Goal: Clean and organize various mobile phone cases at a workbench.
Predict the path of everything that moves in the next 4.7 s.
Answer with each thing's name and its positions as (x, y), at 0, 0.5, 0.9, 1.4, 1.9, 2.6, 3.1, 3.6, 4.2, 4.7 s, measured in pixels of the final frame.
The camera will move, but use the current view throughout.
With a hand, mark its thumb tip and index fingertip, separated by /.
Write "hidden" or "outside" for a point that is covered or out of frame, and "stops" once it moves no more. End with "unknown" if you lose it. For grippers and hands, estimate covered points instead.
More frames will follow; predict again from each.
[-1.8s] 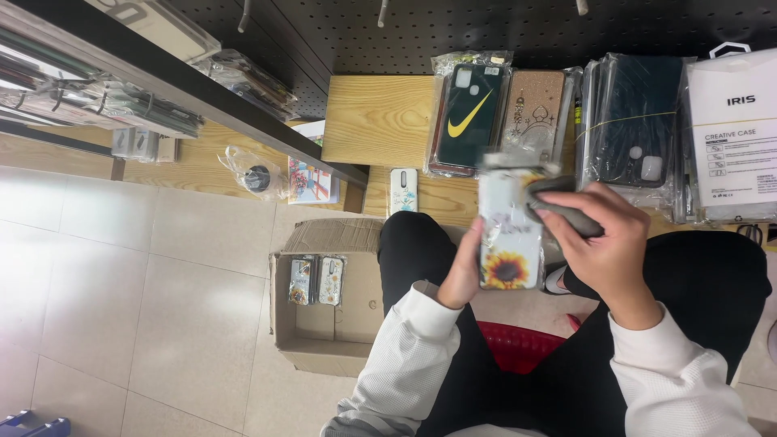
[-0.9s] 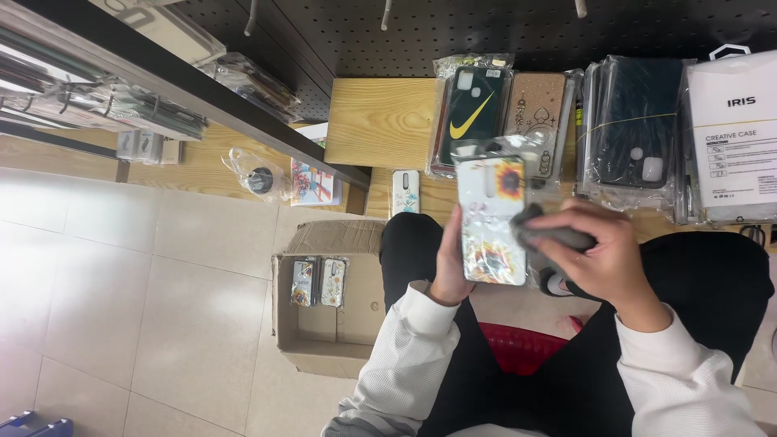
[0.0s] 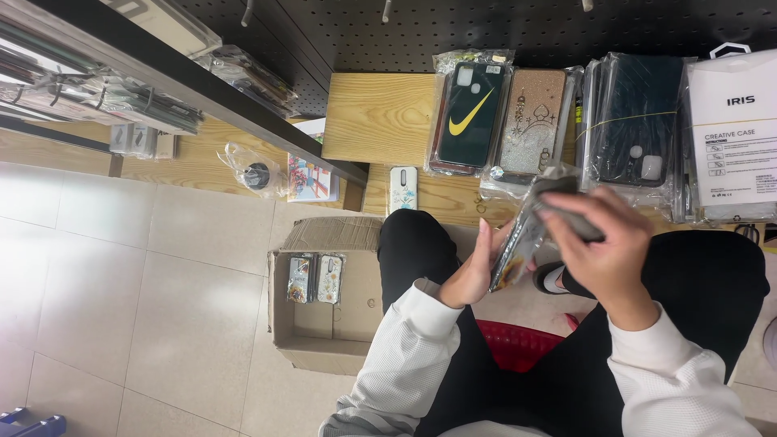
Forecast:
sunflower LOVE phone case in plastic wrap: (522, 233) (494, 204) (496, 217) (503, 228) (510, 234) (505, 224) (521, 241) (503, 212) (482, 209) (485, 210)
gray cleaning cloth: (571, 209) (497, 253) (531, 225) (562, 214) (583, 212) (538, 220) (566, 209) (504, 244) (499, 263) (520, 234)
left hand: (481, 223)/(539, 225) (442, 211)/(499, 190) (467, 223)/(493, 209) (465, 229)/(496, 219) (473, 231)/(505, 225) (473, 227)/(497, 221) (507, 238)/(537, 237) (467, 213)/(515, 184) (432, 215)/(482, 195) (452, 225)/(472, 211)
right hand: (542, 212)/(550, 198) (497, 260)/(482, 263) (520, 232)/(507, 223) (546, 223)/(550, 207) (561, 207)/(573, 193) (523, 234)/(521, 217) (542, 218)/(550, 201) (507, 248)/(490, 247) (493, 268)/(479, 263) (510, 242)/(496, 239)

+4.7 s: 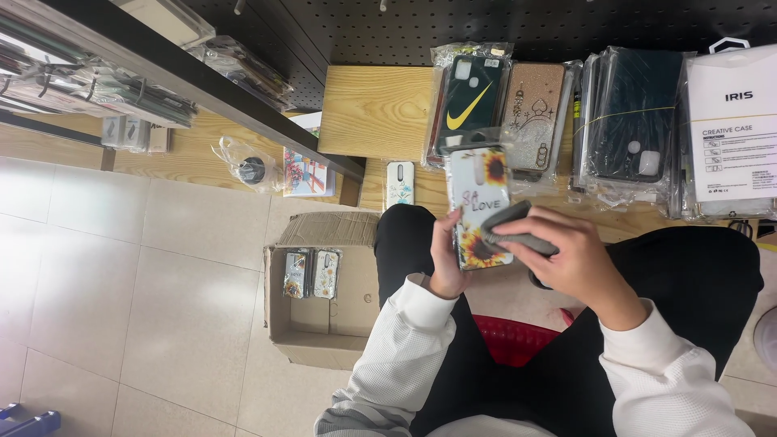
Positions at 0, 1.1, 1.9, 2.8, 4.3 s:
sunflower LOVE phone case in plastic wrap: (480, 205) (524, 232) (499, 220) (512, 226) (393, 216)
gray cleaning cloth: (515, 228) (577, 201) (549, 210) (574, 209) (556, 196)
left hand: (447, 220)/(467, 206) (510, 250)/(531, 225) (471, 232)/(495, 209) (489, 244)/(520, 204) (386, 215)/(381, 212)
right hand: (504, 237)/(491, 233) (554, 192)/(564, 180) (528, 219)/(535, 203) (553, 203)/(562, 191) (577, 186)/(585, 168)

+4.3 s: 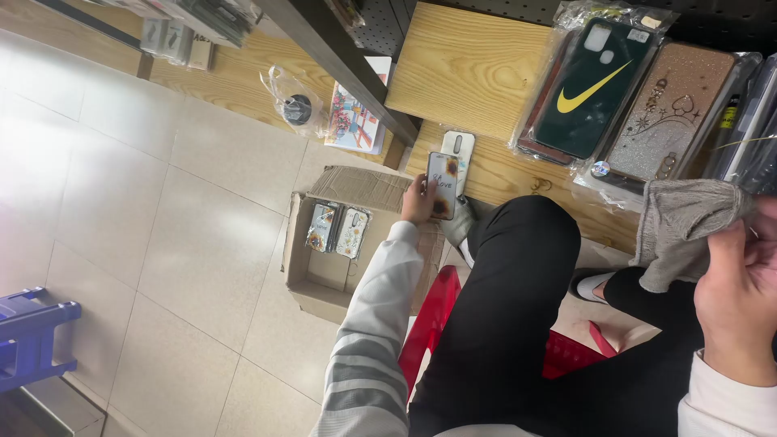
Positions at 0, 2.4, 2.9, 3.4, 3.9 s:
sunflower LOVE phone case in plastic wrap: (442, 186) (376, 243) (369, 204) (368, 205) (375, 206)
gray cleaning cloth: (682, 225) hidden (449, 209) (430, 201) (433, 201)
left hand: (434, 183)/(428, 179) (379, 249)/(364, 242) (371, 221)/(361, 211) (381, 220)/(351, 208) (386, 225)/(351, 208)

